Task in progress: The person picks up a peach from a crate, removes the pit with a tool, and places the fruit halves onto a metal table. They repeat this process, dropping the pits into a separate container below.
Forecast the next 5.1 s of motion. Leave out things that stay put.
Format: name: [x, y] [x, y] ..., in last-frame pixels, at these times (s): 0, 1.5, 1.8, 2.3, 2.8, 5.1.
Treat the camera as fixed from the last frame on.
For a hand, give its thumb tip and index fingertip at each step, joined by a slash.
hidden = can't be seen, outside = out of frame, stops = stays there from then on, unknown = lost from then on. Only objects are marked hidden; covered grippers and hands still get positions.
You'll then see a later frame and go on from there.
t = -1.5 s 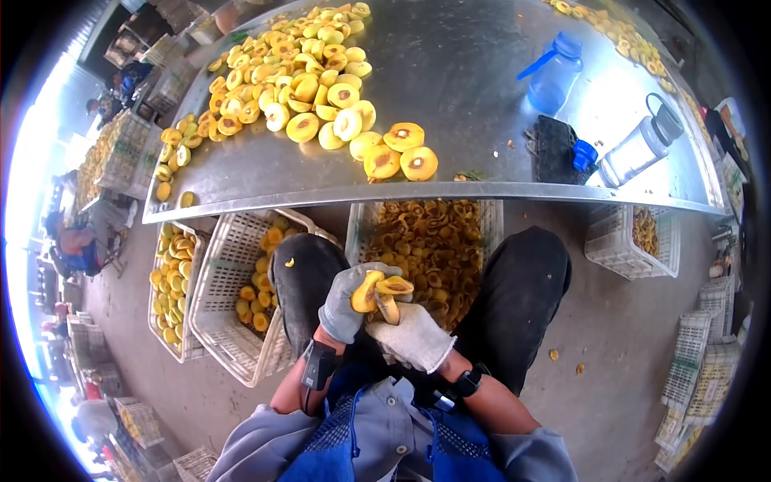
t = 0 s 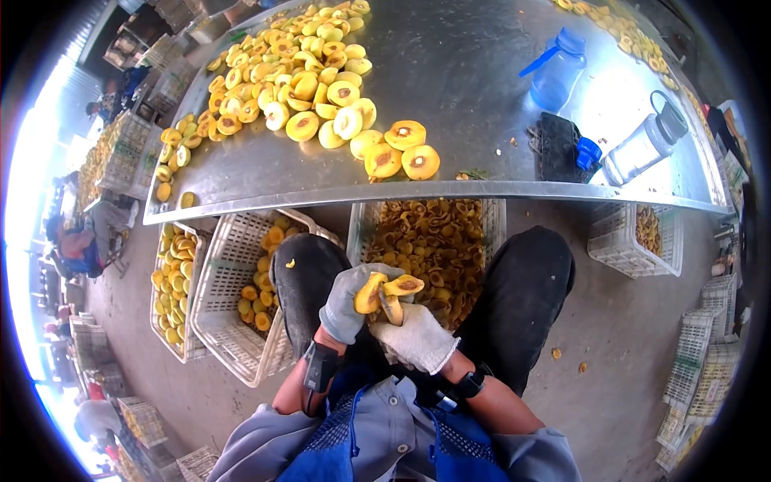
wooden-handled pitting knife: [392, 307] [383, 330] [386, 308] [401, 290] [413, 286] hidden
yellow peach half: [370, 292] [319, 271] hidden hidden hidden hidden
yellow peach half: [383, 160] [383, 160] [383, 160] [387, 163] [397, 235] [345, 332]
peach pit with yellow flesh: [404, 286] [379, 306] hidden hidden hidden hidden
left hand: [364, 270]/[397, 275] [281, 243]/[316, 244] [283, 218]/[274, 202] [390, 162]/[370, 159] [389, 238]/[385, 208] [329, 298]/[353, 308]
right hand: [373, 323]/[379, 331] [369, 364]/[372, 367] [366, 337]/[364, 335] [376, 313]/[378, 314] [391, 301]/[397, 296] [367, 385]/[360, 387]

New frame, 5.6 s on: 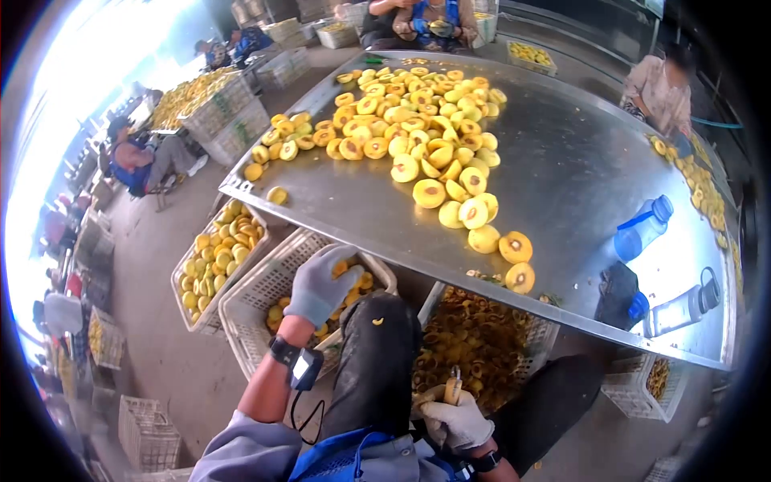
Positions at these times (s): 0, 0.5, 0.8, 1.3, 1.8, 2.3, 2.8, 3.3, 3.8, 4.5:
wooden-handled pitting knife: [453, 388] [464, 375] [468, 370] [473, 376] [472, 387] [464, 390] [461, 403] [453, 409] [450, 403] [447, 405]
yellow peach half: [429, 193] [433, 190] [430, 205] [467, 339] [470, 360] [465, 367] [452, 371] [453, 383] [454, 373] [454, 383]
left hand: [356, 273]/[351, 251] [439, 200]/[423, 178] [436, 208]/[426, 200] [466, 348]/[466, 313] [467, 372]/[468, 339] [459, 382]/[464, 348] [461, 396]/[461, 351] [458, 400]/[471, 364] [469, 382]/[475, 371] [464, 386]/[475, 378]
right hand: [427, 406]/[424, 403] [440, 386]/[432, 382] [444, 383]/[439, 382] [453, 384]/[457, 379] [450, 396]/[451, 395] [443, 400]/[439, 404] [437, 412]/[437, 418] [428, 422]/[431, 425] [430, 417]/[430, 414] [427, 426]/[429, 424]

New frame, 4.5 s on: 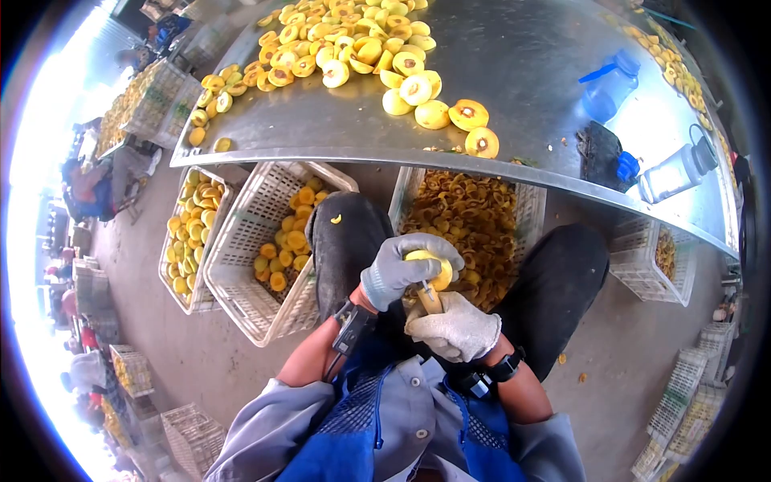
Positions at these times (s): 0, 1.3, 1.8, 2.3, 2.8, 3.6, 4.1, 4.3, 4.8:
wooden-handled pitting knife: [429, 298] [451, 266] [472, 257] [472, 258] [455, 268] [451, 279] [446, 285] [447, 281] [465, 260]
yellow peach half: [482, 143] [483, 143] [474, 146] [446, 241] [446, 243] [438, 246] [432, 253] [431, 249] [410, 266]
left hand: [439, 268]/[451, 257] [481, 145]/[461, 142] [482, 146]/[471, 126] [444, 217]/[460, 210] [469, 264]/[464, 222] [462, 261]/[458, 226] [453, 266]/[453, 237] [454, 263]/[454, 231] [415, 272]/[422, 236]
right hand: [412, 328]/[416, 326] [430, 289]/[429, 290] [448, 272]/[444, 273] [447, 271]/[445, 271] [439, 282]/[445, 276] [437, 284]/[444, 280] [425, 300]/[427, 301] [426, 292]/[427, 292] [439, 282]/[438, 278]

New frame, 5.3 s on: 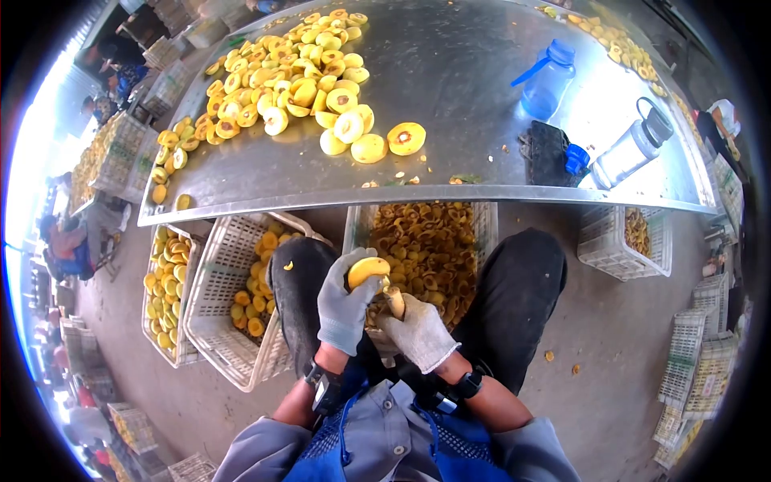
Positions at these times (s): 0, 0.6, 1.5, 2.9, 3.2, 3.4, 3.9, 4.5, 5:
wooden-handled pitting knife: [395, 301] [400, 302] [396, 318] [391, 295] [410, 288] [412, 289] [399, 303] [390, 285] [405, 251]
yellow peach half: [367, 272] [379, 276] [374, 291] [385, 278] [406, 270] [405, 265] [395, 279] hidden hidden
left hand: [376, 280]/[366, 254] [382, 283]/[371, 253] [392, 304]/[383, 265] [390, 259]/[400, 263] [395, 247]/[412, 248] [384, 239]/[408, 245] [377, 256]/[400, 258] [273, 214]/[267, 199] [355, 133]/[350, 100]
right hand: [379, 317]/[388, 310] [379, 323]/[380, 324] [375, 338]/[378, 336] [393, 324]/[391, 320] [412, 328]/[410, 321] [411, 329]/[421, 331] [400, 344]/[408, 338] [389, 319]/[391, 315] [400, 284]/[401, 284]

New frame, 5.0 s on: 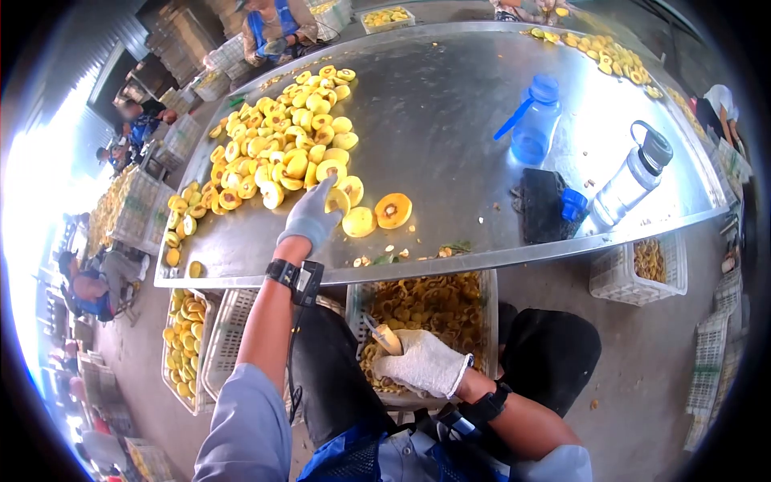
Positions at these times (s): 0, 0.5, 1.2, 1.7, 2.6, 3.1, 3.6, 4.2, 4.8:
wooden-handled pitting knife: [384, 336] [385, 317] [389, 322] [375, 336] [361, 362] [366, 344] [374, 328] [380, 325] [374, 343]
yellow peach half: [336, 200] [340, 248] [366, 298] [355, 320] [356, 336] hidden hidden hidden hidden
yellow peach half: [320, 249] [320, 249] [320, 249] [320, 249] [320, 249] [320, 249] [311, 247] [356, 314] [345, 338]
left hand: [341, 212]/[333, 177] [334, 247]/[328, 232] [366, 307]/[345, 295] [342, 318]/[355, 293] [325, 310]/[366, 315] [315, 266]/[303, 244] [304, 236]/[311, 221] [340, 294]/[357, 282] [334, 312]/[353, 289]
right hand: [379, 367]/[383, 365] [373, 344]/[380, 338] [374, 345]/[378, 342] [366, 365]/[372, 365] [355, 394]/[363, 390] [358, 375]/[365, 375] [363, 352]/[370, 349] [370, 343]/[379, 339] [370, 360]/[381, 357]

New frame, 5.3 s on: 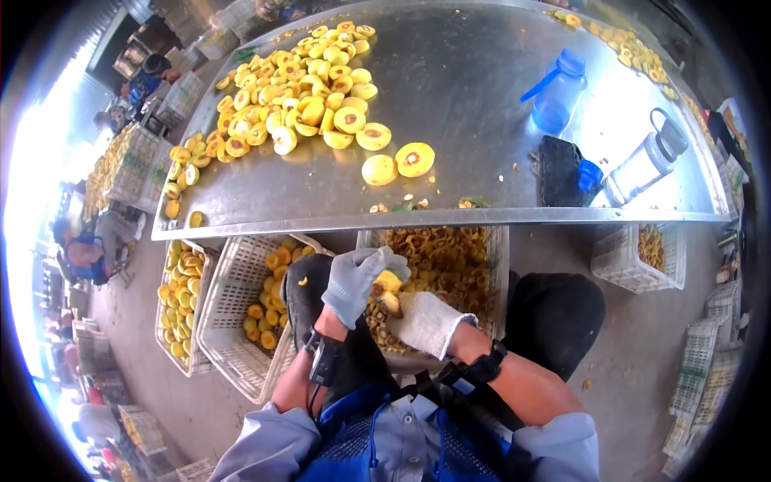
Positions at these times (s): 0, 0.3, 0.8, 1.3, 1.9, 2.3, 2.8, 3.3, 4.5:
wooden-handled pitting knife: [389, 301] [387, 307] [386, 302] [388, 292] [405, 261] [406, 266] [410, 270] [405, 276] [394, 299]
yellow peach half: [387, 283] [387, 286] [309, 253] hidden hidden hidden hidden hidden hidden
yellow peach half: [379, 170] [379, 170] [379, 170] [383, 166] [377, 220] [375, 231] [383, 246] [379, 255] [390, 275]
left hand: [383, 249]/[398, 260] [383, 255]/[402, 265] [297, 229]/[297, 219] [388, 179]/[380, 147] [351, 202]/[374, 192] [356, 242]/[364, 198] [383, 280]/[379, 216] [386, 281]/[375, 218] [388, 261]/[396, 251]
right hand: [388, 324]/[396, 318] [383, 334]/[390, 330] [377, 334]/[383, 338] [380, 318]/[381, 314] [392, 281]/[402, 277] [388, 294]/[392, 291] [386, 305]/[394, 311] [388, 307]/[395, 311] [388, 329]/[391, 331]

